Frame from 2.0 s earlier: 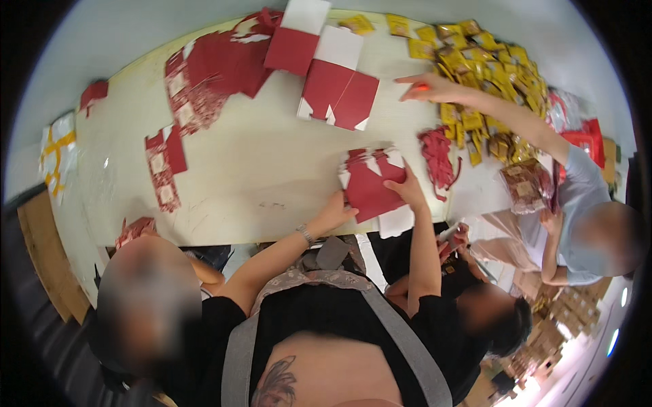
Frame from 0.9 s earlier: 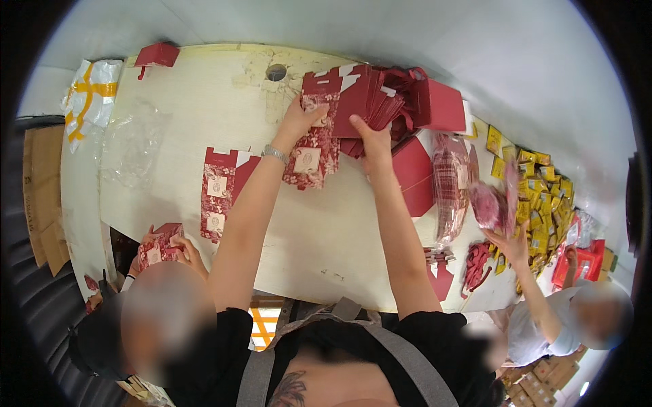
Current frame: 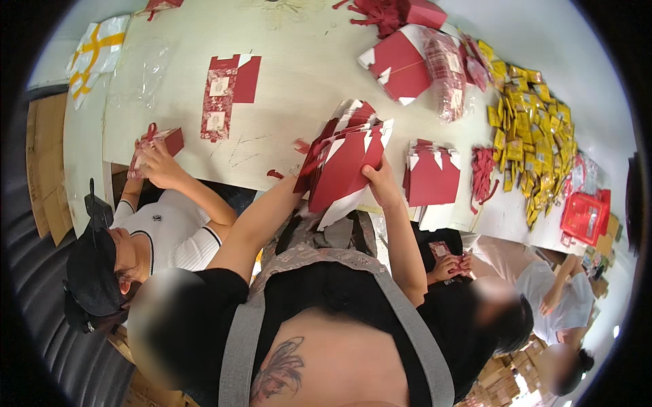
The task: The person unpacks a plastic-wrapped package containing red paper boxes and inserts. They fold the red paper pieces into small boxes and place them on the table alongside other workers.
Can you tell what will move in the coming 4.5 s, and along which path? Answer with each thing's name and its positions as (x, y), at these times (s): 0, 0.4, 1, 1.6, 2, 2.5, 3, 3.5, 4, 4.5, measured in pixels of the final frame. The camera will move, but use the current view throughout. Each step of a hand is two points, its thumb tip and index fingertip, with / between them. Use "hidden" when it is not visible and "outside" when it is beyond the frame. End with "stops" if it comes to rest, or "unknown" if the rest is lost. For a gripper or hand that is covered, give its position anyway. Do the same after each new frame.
large loose stack of red box blanks: (344, 161) (363, 141) (355, 140) (360, 139) (345, 131) (337, 129) (343, 130) stops
red ribbon: (275, 174) (275, 174) (293, 159) (324, 163) (343, 166) (317, 174) (308, 166) (315, 198) (278, 265) (277, 310)
left hand: (345, 128)/(362, 127) (286, 133)/(282, 128) (279, 140)/(281, 146) (331, 142)/(318, 136) (296, 124)/(295, 121) (298, 115)/(299, 122) (276, 109)/(282, 105) (320, 144)/(331, 143) (315, 175)/(312, 156) (321, 200)/(299, 183)
right hand: (363, 163)/(368, 140) (382, 149)/(387, 141) (371, 142)/(378, 141) (366, 142)/(378, 141) (348, 135)/(380, 132) (343, 127)/(368, 120) (363, 144)/(376, 139) (352, 159)/(356, 147) (324, 171)/(320, 156) (326, 206)/(313, 200)

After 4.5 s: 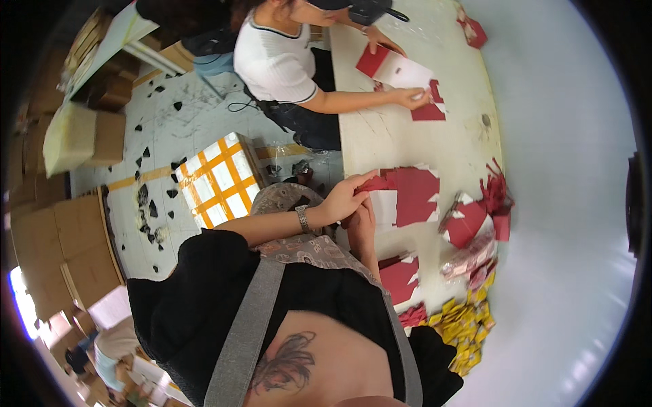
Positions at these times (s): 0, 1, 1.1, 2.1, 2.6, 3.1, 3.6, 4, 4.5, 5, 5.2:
red ribbon: (367, 187) (325, 125) (313, 118) (319, 110) hidden hidden hidden hidden hidden hidden hidden
red box with floral lid: (387, 66) (387, 66) (387, 66) (424, 74) (440, 221) (448, 288) (449, 273) (446, 276) (445, 287) (447, 285) (448, 308)
left hand: (365, 195)/(376, 172) (326, 122)/(329, 121) (313, 116)/(314, 115) (324, 107)/(327, 97) (420, 190)/(447, 158) (442, 222)/(468, 215) (441, 259)/(482, 224) (442, 243)/(484, 203) (443, 253)/(482, 214) (449, 210)/(453, 229) (455, 265)/(480, 236)
right hand: (357, 202)/(353, 189) (412, 135)/(396, 123) (448, 139)/(429, 118) (461, 103)/(462, 100) (481, 259)/(487, 247) (447, 403)/(492, 338) (425, 325)/(482, 326) (437, 318)/(472, 324) (435, 328)/(470, 340) (440, 376)/(462, 340) (426, 367)/(452, 360)

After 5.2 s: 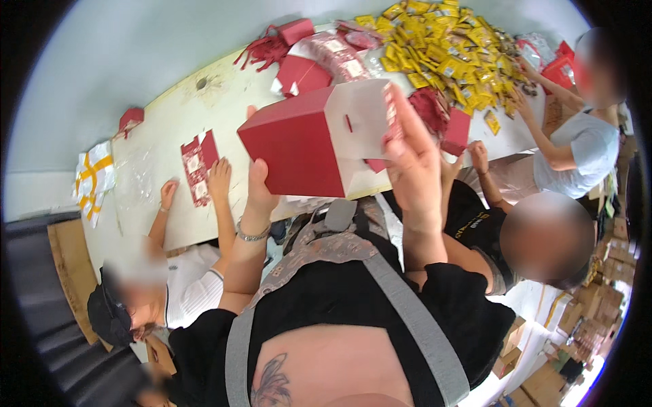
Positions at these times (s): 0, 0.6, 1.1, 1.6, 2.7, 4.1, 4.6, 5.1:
red ribbon: hidden hidden (361, 145) (357, 121) hidden hidden (353, 119) hidden
red box with floral lid: (309, 140) (389, 108) (390, 103) (406, 106) (407, 97) (386, 92) (389, 94) (408, 73)
left hand: (258, 161)/(256, 113) (376, 140)/(349, 86) (364, 98)/(372, 103) (360, 112)/(360, 108) (404, 78)/(386, 85) (380, 77)/(367, 66) (384, 73)/(385, 59) (397, 39)/(402, 35)
right hand: (386, 139)/(393, 89) (417, 122)/(443, 81) (451, 84)/(437, 71) (433, 105)/(438, 91) (426, 119)/(414, 104) (405, 80)/(407, 79) (413, 99)/(408, 88) (413, 90)/(419, 75)

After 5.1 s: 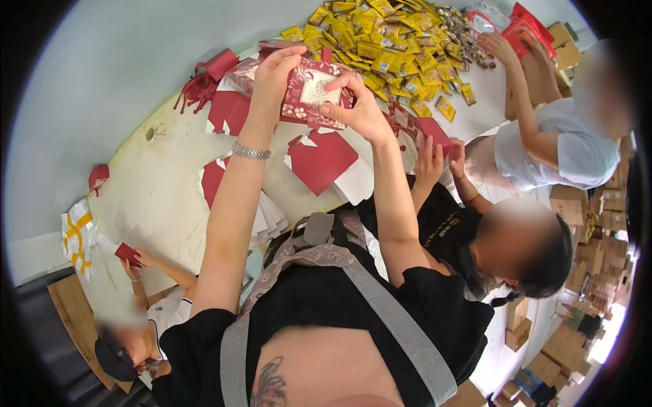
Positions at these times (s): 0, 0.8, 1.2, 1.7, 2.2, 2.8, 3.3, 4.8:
red ribbon: hidden hidden (231, 241) hidden hidden hidden hidden (206, 211)
red box with floral lid: (316, 94) (255, 172) (214, 154) (213, 173) (201, 234) (198, 250) (222, 260) (227, 222)
left hand: (296, 58)/(304, 51) (215, 184)/(219, 171) (204, 219)/(209, 212) (210, 227)/(209, 220) (196, 275)/(164, 254) (192, 292)/(163, 280) (208, 272)/(203, 263) (222, 225)/(214, 213)
right hand: (322, 113)/(330, 92) (256, 194)/(233, 131) (208, 169)/(221, 136) (209, 184)/(220, 156) (190, 260)/(187, 224) (194, 285)/(178, 260) (221, 271)/(209, 255) (217, 185)/(200, 170)

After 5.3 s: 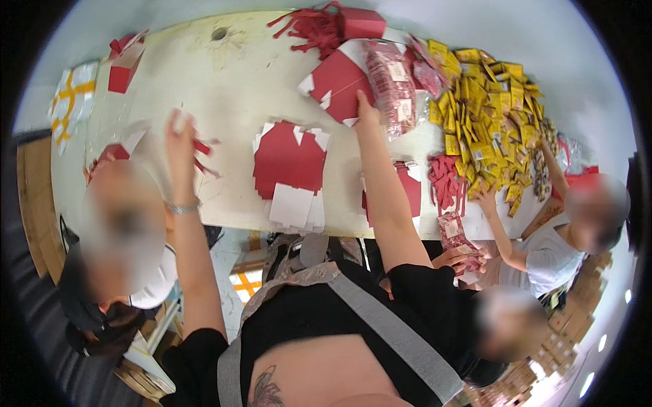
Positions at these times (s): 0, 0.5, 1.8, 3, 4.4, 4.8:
banded stack of red box blanks: (338, 86) (260, 78) (224, 190) (208, 158) (203, 161) (203, 161)
single red box blank with white flap: hidden hidden hidden hidden (402, 170) (339, 211)
left hand: (197, 119)/(185, 114) (262, 164)/(254, 161) (213, 201)/(196, 193) (174, 165)/(180, 162) (280, 179)/(296, 177) (317, 221)/(276, 187)
right hand: (356, 95)/(366, 103) (294, 90)/(281, 89) (241, 198)/(242, 201) (331, 229)/(342, 221) (410, 194)/(410, 185) (367, 237)/(367, 229)

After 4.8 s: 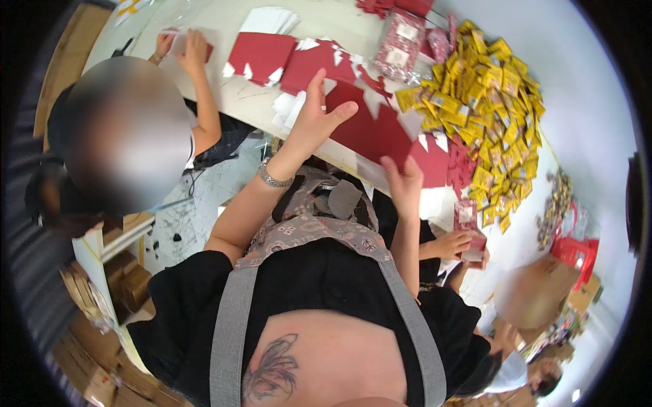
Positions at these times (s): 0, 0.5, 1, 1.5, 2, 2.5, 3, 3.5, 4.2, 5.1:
single red box blank with white flap: (369, 124) (286, 183) (249, 236) (236, 294) (255, 337) (258, 352) (231, 353) (221, 388) (223, 395) (260, 372)
left hand: (352, 108)/(324, 77) (277, 188)/(221, 177) (266, 268)/(231, 258) (257, 337)/(237, 325) (241, 352)/(221, 330) (238, 352)/(233, 338) (209, 349)/(210, 337) (205, 382)/(214, 374) (220, 394)/(220, 390) (261, 375)/(262, 372)
right hand: (386, 160)/(389, 154) (325, 162)/(314, 162) (298, 207)/(297, 188) (265, 283)/(263, 272) (267, 315)/(263, 301) (260, 354)/(260, 334) (234, 351)/(237, 337) (225, 389)/(221, 382) (226, 395)/(228, 394) (273, 363)/(265, 354)

